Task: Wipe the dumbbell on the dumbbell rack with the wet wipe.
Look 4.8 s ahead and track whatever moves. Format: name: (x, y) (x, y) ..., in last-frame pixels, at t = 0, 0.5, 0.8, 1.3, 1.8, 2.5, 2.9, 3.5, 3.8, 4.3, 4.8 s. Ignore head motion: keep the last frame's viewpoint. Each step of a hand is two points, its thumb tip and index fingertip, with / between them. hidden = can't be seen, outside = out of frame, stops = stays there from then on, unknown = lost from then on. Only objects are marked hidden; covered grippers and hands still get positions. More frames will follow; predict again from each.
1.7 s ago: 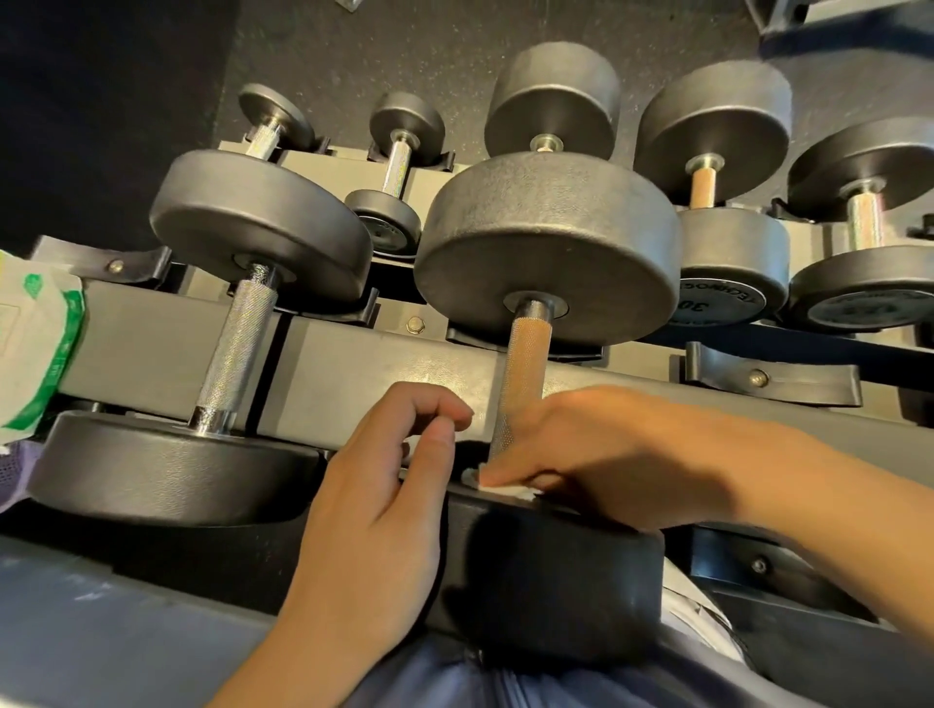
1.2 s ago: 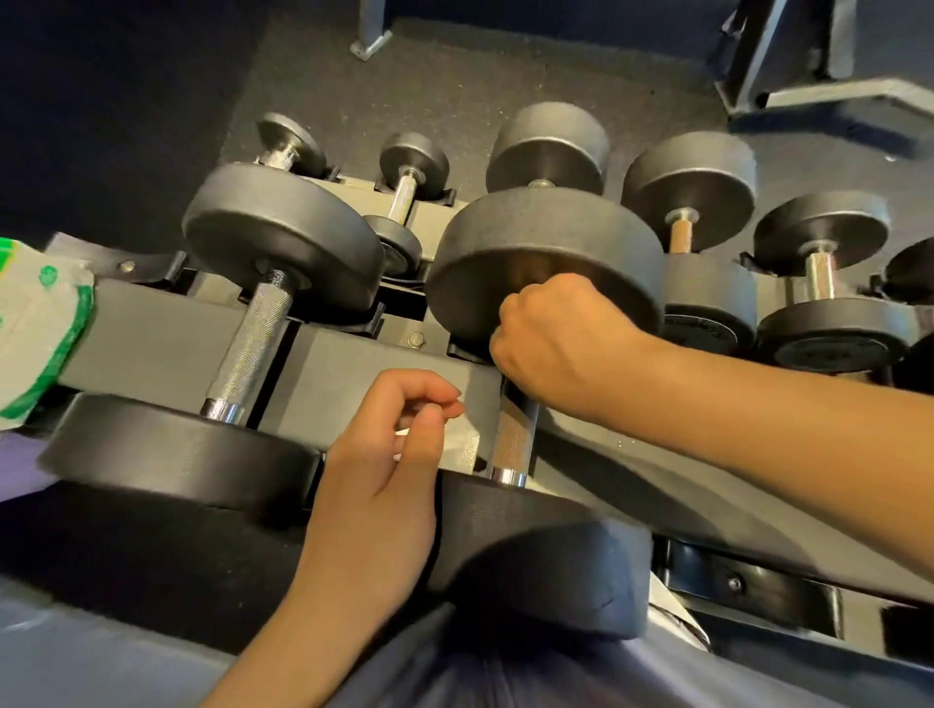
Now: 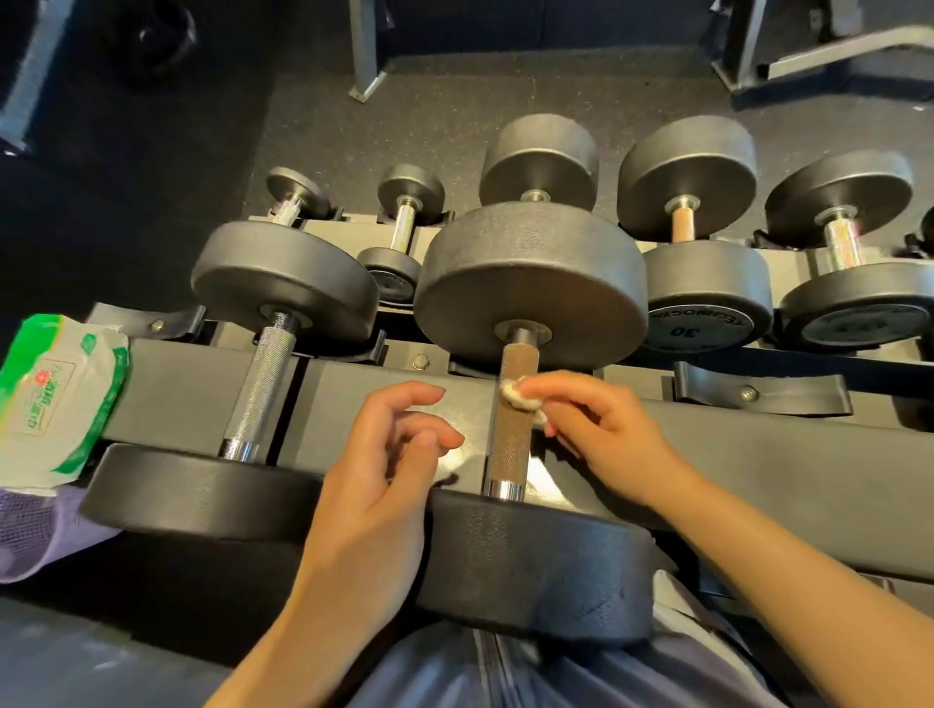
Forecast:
crumpled white wet wipe: (522, 399) (555, 378) (535, 366) (542, 389) (537, 412) (539, 381) (541, 365) (537, 462) (538, 458) (536, 441) (479, 350)
left hand: (434, 428)/(453, 399) (440, 434)/(456, 401) (446, 436)/(459, 403) (442, 445)/(463, 407) (442, 445)/(463, 410) (457, 445)/(456, 404) (460, 439)/(463, 415) (463, 432)/(473, 433) (463, 434)/(472, 435) (466, 438)/(478, 430) (460, 434)/(466, 431)
right hand: (546, 400)/(515, 387) (567, 383)/(545, 364) (544, 371)/(530, 368) (538, 392)/(523, 384) (536, 433)/(542, 436) (520, 370)/(507, 392) (537, 362)/(511, 361) (531, 452)/(546, 477) (531, 446)/(540, 451) (520, 451)/(539, 457) (498, 351)/(487, 342)

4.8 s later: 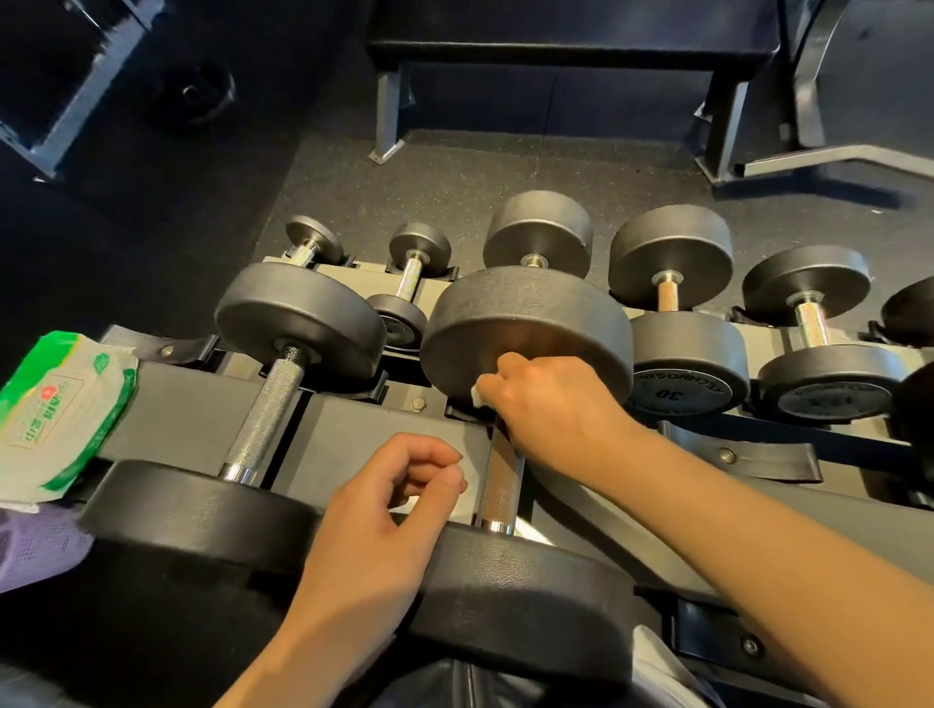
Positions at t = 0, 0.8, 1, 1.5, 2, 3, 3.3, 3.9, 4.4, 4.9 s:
crumpled white wet wipe: (479, 394) (491, 391) (494, 390) (501, 388) (514, 513) (530, 477) (526, 385) (539, 395) (517, 387) (314, 373)
left hand: (459, 469)/(466, 466) (408, 465)/(408, 442) (412, 469)/(410, 454) (435, 470)/(435, 466) (454, 480)/(465, 474) (443, 480)/(458, 486) (442, 478)/(459, 488) (436, 477)/(452, 487) (418, 466)/(435, 479) (158, 483)/(188, 435)
right hand: (496, 397)/(486, 387) (467, 418)/(477, 408) (458, 490)/(487, 499) (513, 403)/(505, 397) (522, 516)/(509, 511) (530, 478)/(531, 480) (529, 394)/(526, 379) (545, 403)/(536, 411) (544, 406)/(530, 394) (335, 377)/(322, 368)

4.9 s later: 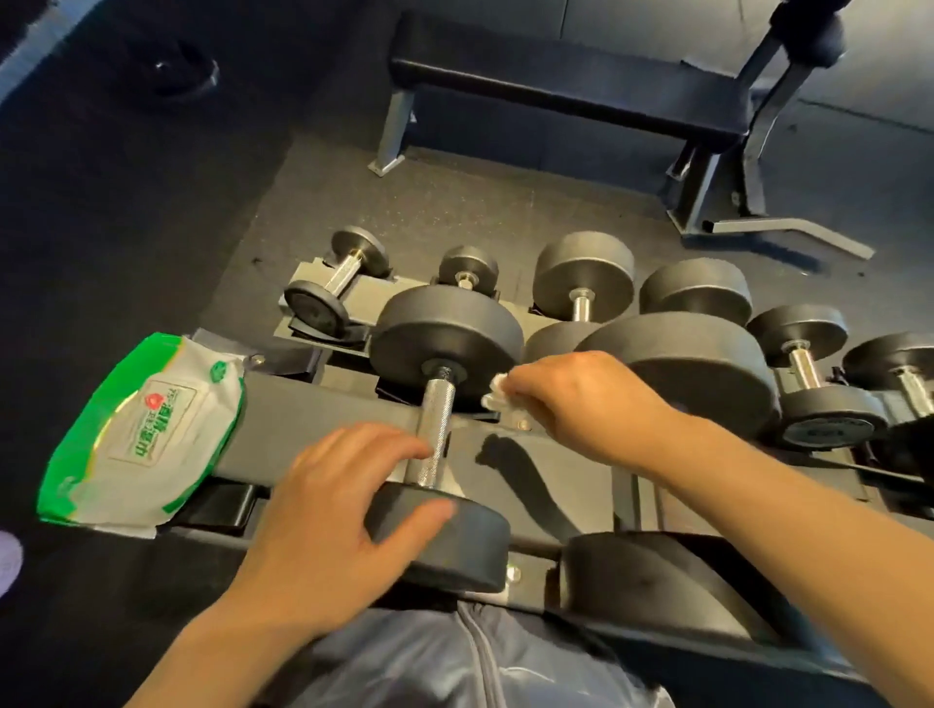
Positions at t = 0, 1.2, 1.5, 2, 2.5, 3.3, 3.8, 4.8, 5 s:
crumpled white wet wipe: (499, 394) (459, 380) (466, 384) (445, 368) (437, 366) (424, 363) (418, 418) (411, 453) (419, 395)
left hand: (449, 501)/(433, 453) (432, 573)/(427, 482) (434, 571)/(429, 484) (433, 573)/(431, 483) (387, 575)/(391, 484) (389, 566)/(383, 492) (393, 567)/(385, 491) (385, 567)/(385, 489) (385, 566)/(384, 491)
right hand: (525, 399)/(507, 389) (469, 385)/(455, 403) (473, 400)/(486, 416) (472, 377)/(465, 376) (399, 373)/(395, 370) (458, 391)/(447, 362) (427, 411)/(428, 409) (425, 440)/(419, 437) (447, 408)/(429, 383)

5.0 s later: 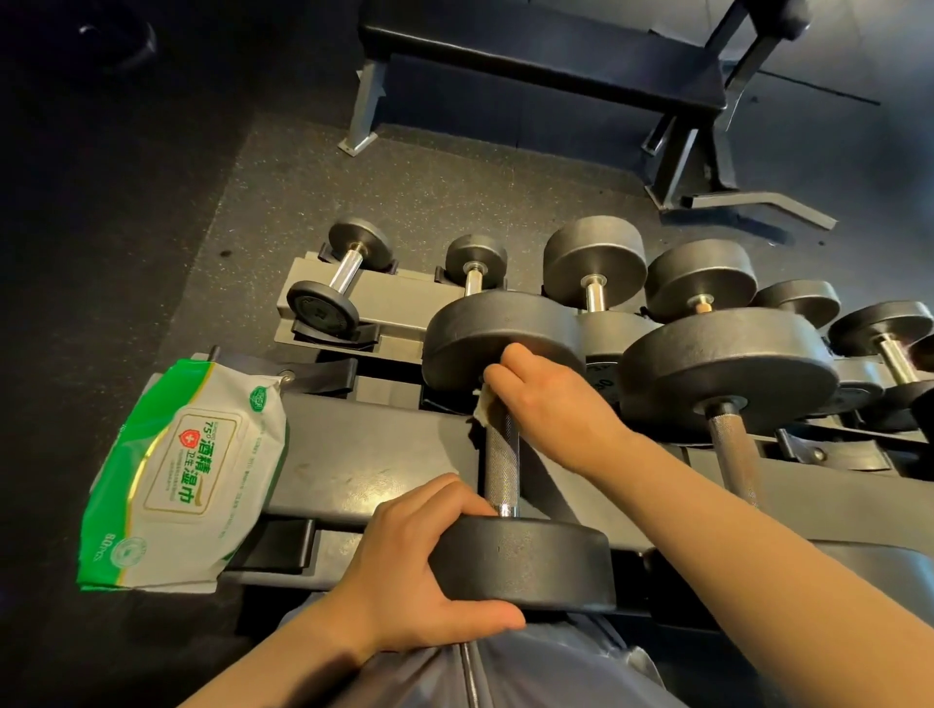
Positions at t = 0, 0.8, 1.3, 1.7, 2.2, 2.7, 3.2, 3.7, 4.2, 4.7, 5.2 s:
crumpled white wet wipe: (483, 407) (480, 442) (478, 467) (480, 407) (506, 507) (528, 517) (489, 482) (501, 512) (535, 522) (524, 526) (488, 511)
left hand: (524, 611)/(497, 525) (537, 598)/(508, 521) (461, 494)/(478, 474) (458, 485)/(477, 494) (447, 492)/(475, 496) (442, 508)/(472, 496) (443, 500)/(471, 497) (450, 500)/(468, 518) (452, 502)/(471, 514) (447, 503)/(474, 507) (452, 496)/(475, 515)
right hand: (513, 418)/(495, 394) (514, 422)/(478, 397) (522, 499)/(485, 497) (504, 413)/(483, 413) (526, 494)/(492, 499) (537, 532)/(543, 512) (470, 485)/(465, 501) (517, 517)/(530, 523) (536, 522)/(537, 519) (511, 531)/(514, 535) (495, 493)/(472, 491)

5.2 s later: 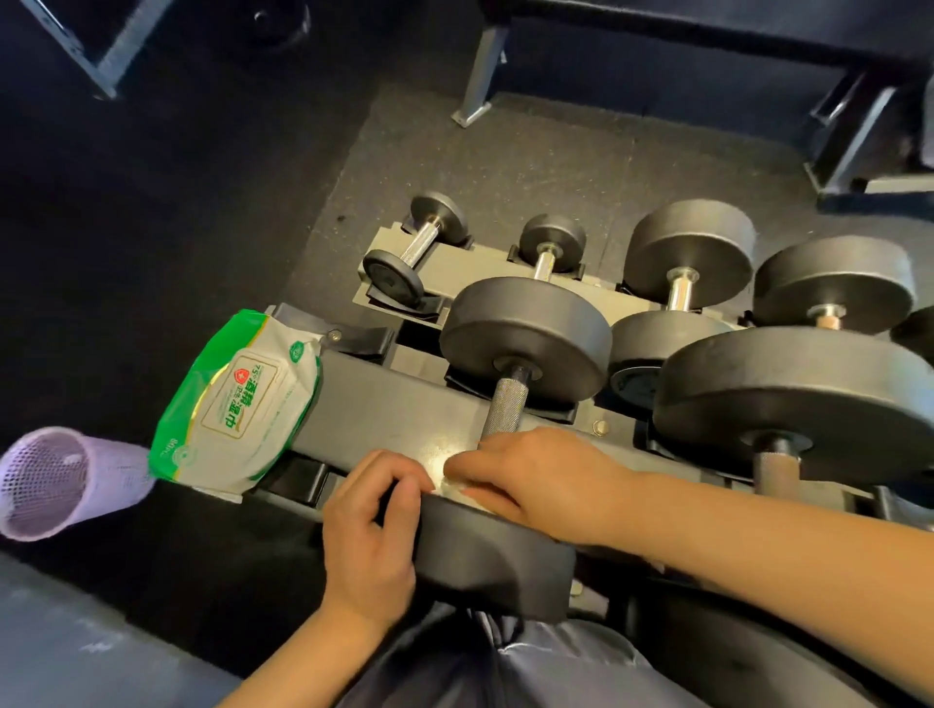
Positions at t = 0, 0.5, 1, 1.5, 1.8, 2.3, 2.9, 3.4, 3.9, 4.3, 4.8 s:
crumpled white wet wipe: (458, 493) (470, 481) (476, 438) (481, 399) (484, 377) (481, 475) (530, 396) (530, 416) (534, 400) (515, 479) (492, 389)
left hand: (406, 470)/(429, 493) (412, 474)/(426, 496) (413, 475)/(430, 494) (399, 471)/(426, 497) (402, 474)/(429, 497) (451, 486)/(463, 508) (451, 494)/(456, 515) (452, 486)/(460, 510) (449, 489)/(455, 510) (451, 491)/(456, 512) (447, 484)/(452, 508)
right hand: (466, 478)/(452, 472) (478, 465)/(439, 448) (490, 445)/(493, 444) (465, 493)/(468, 504) (507, 396)/(506, 393) (476, 495)/(481, 485) (527, 400)/(530, 412) (528, 384)/(532, 395) (522, 392)/(515, 385) (511, 509)/(512, 489) (504, 399)/(491, 388)

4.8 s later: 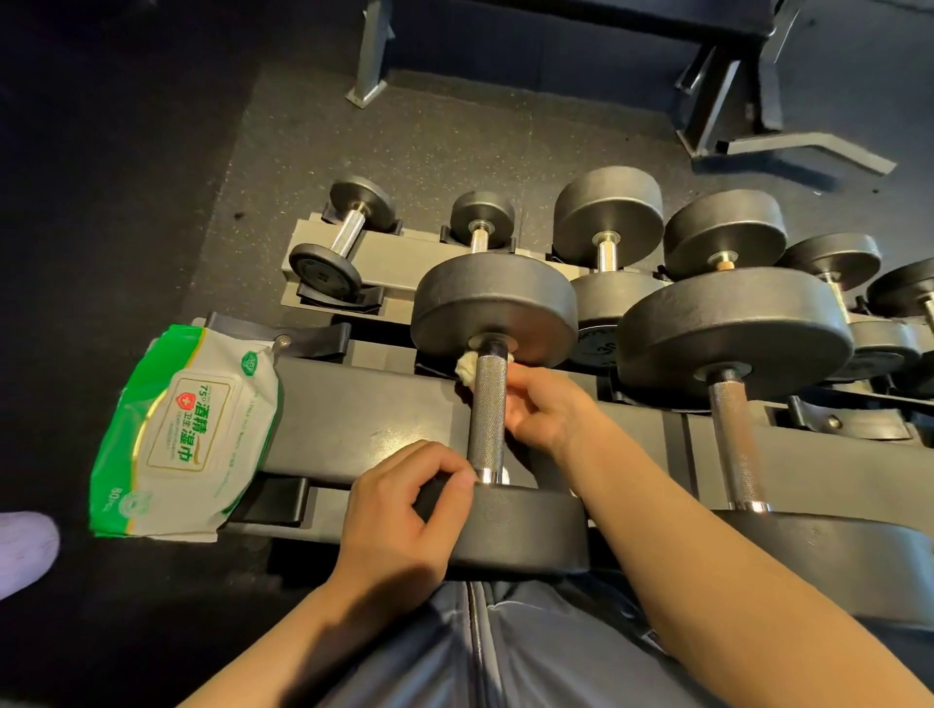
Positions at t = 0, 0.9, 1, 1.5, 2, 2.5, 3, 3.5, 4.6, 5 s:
left hand: (467, 467)/(472, 490) (459, 467)/(468, 487) (461, 466)/(469, 486) (454, 464)/(462, 483) (445, 464)/(457, 480) (416, 459)/(433, 474) (426, 460)/(439, 477) (403, 466)/(403, 436) (416, 458)/(434, 437) (502, 468)/(494, 433)
right hand: (482, 377)/(467, 368) (450, 384)/(441, 372) (442, 397)/(440, 391) (463, 372)/(447, 365) (445, 453)/(447, 455) (460, 379)/(444, 369) (463, 386)/(447, 374) (447, 377)/(427, 364) (500, 462)/(490, 459) (533, 388)/(508, 359)

